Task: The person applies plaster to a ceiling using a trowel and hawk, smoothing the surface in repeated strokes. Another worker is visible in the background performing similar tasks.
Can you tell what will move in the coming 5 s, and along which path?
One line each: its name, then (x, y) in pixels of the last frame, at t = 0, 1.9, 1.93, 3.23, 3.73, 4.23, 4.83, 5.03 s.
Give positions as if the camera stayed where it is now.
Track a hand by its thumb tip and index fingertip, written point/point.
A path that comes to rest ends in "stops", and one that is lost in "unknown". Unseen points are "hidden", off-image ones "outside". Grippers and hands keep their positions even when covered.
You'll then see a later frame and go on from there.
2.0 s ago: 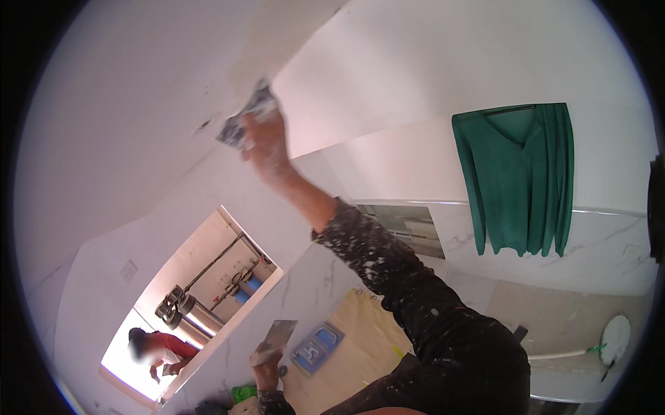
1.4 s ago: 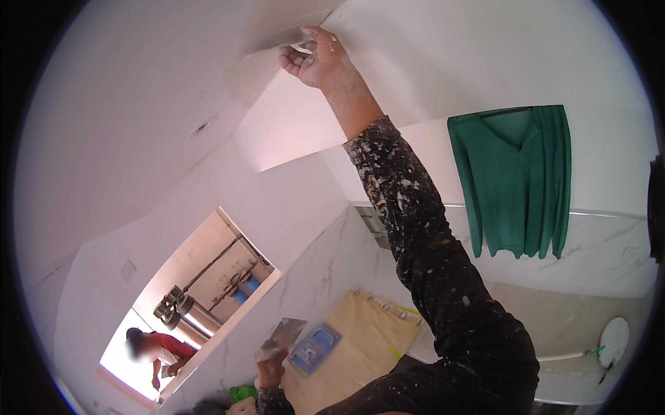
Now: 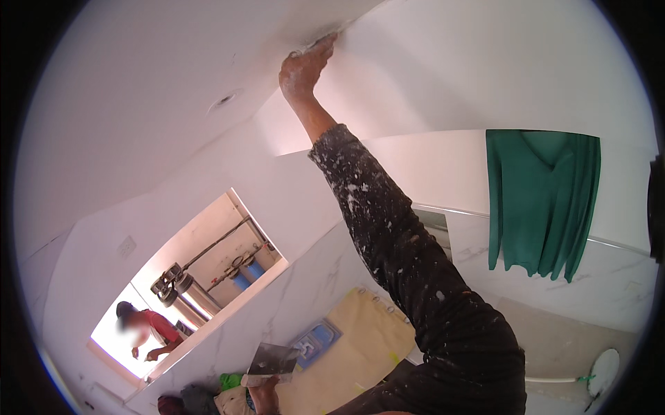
plaster-stained metal putty knife: (315, 43) (370, 235) (337, 252) (296, 58) outside (617, 124) (381, 291) (440, 298)
wide wooden-handled plaster scraper: (270, 364) (296, 326) (302, 319) (255, 362) (275, 345) (322, 313) (366, 307) (358, 306)
left hand: (275, 376)/(263, 363) (273, 332)/(280, 316) (279, 326)/(288, 309) (241, 367)/(243, 349) (260, 348)/(267, 328) (303, 314)/(312, 295) (348, 304)/(370, 282) (339, 306)/(348, 293)
right hand: (292, 55)/(334, 37) (378, 244)/(355, 210) (366, 272)/(331, 249) (306, 48)/(300, 47) outside (630, 225)/(628, 133) (423, 304)/(373, 297) (460, 311)/(435, 300)

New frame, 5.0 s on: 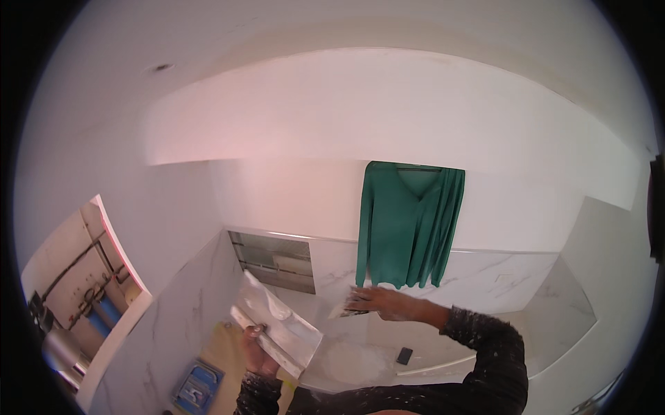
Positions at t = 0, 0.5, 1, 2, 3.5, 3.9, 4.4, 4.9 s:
plaster-stained metal putty knife: (351, 304) (352, 328) (361, 266) (380, 67) (349, 68) (344, 66) (339, 62) (317, 78)
wide wooden-handled plaster scraper: (276, 326) (264, 317) (300, 323) (278, 324) stops
left hand: (257, 330)/(261, 315) (264, 341)/(257, 327) (298, 334)/(302, 322) (260, 322)/(268, 307) (257, 325)/(266, 309) (258, 325)/(265, 310) stops
right hand: (372, 311)/(348, 306) (358, 346)/(360, 333) (372, 285)/(366, 271) (383, 89)/(370, 62) (352, 83)/(338, 59) (342, 82)/(333, 61) (337, 76)/(330, 58) (319, 93)/(306, 75)

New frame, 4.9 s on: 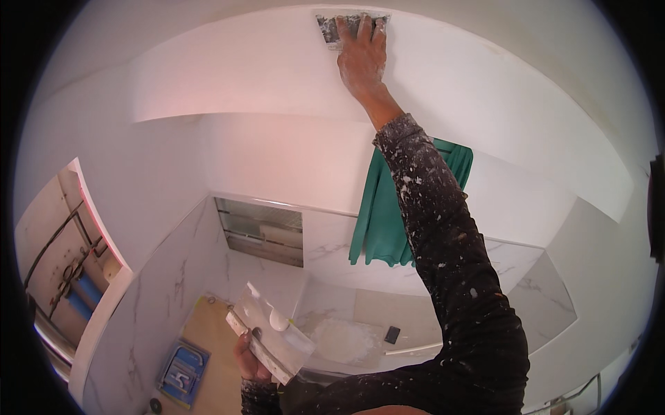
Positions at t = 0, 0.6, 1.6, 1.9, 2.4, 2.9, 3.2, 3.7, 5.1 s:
plaster-stained metal putty knife: (352, 28) (352, 25) (323, 31) (302, 50) (308, 35) (274, 55) (285, 42) (265, 40) (220, 45)
wide wooden-handled plaster scraper: (269, 333) (268, 332) (264, 333) (263, 333) (259, 335) (257, 334) (255, 336) (253, 338) (233, 370)
right hand: (350, 47)/(339, 21) (345, 42)/(339, 18) (312, 43)/(311, 23) (309, 58)/(298, 41) (301, 49)/(296, 31) (278, 65)/(272, 56) (276, 55)/(270, 38) (259, 54)/(263, 40) (193, 72)/(192, 62)

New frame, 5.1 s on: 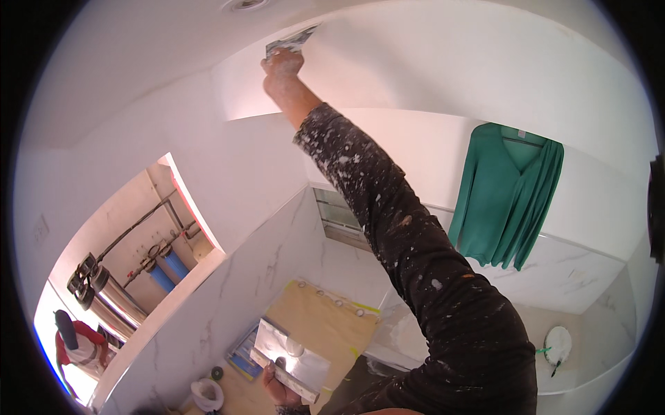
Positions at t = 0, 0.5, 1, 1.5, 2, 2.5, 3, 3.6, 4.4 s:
plaster-stained metal putty knife: (290, 43) (327, 151) (358, 307) (385, 294) (418, 276) (429, 319) (414, 335) (440, 358) (437, 358)
wide wooden-handled plaster scraper: (290, 360) (302, 360) (275, 362) (345, 344) (348, 335) (390, 315) (401, 331) (409, 363) (422, 358)
left hand: (269, 366)/(274, 359) (282, 362)/(289, 356) (262, 368)/(267, 363) (362, 365)/(359, 345) (318, 336)/(327, 326) (366, 309)/(373, 304) (399, 328)/(395, 329) (399, 365)/(401, 367) (392, 375)/(386, 376)
right hand: (268, 72)/(266, 63) (309, 189)/(299, 173) (358, 318)/(352, 313) (373, 318)/(363, 315) (421, 295)/(435, 276) (441, 325)/(439, 318) (424, 340)/(421, 332) (444, 366)/(445, 367) outside

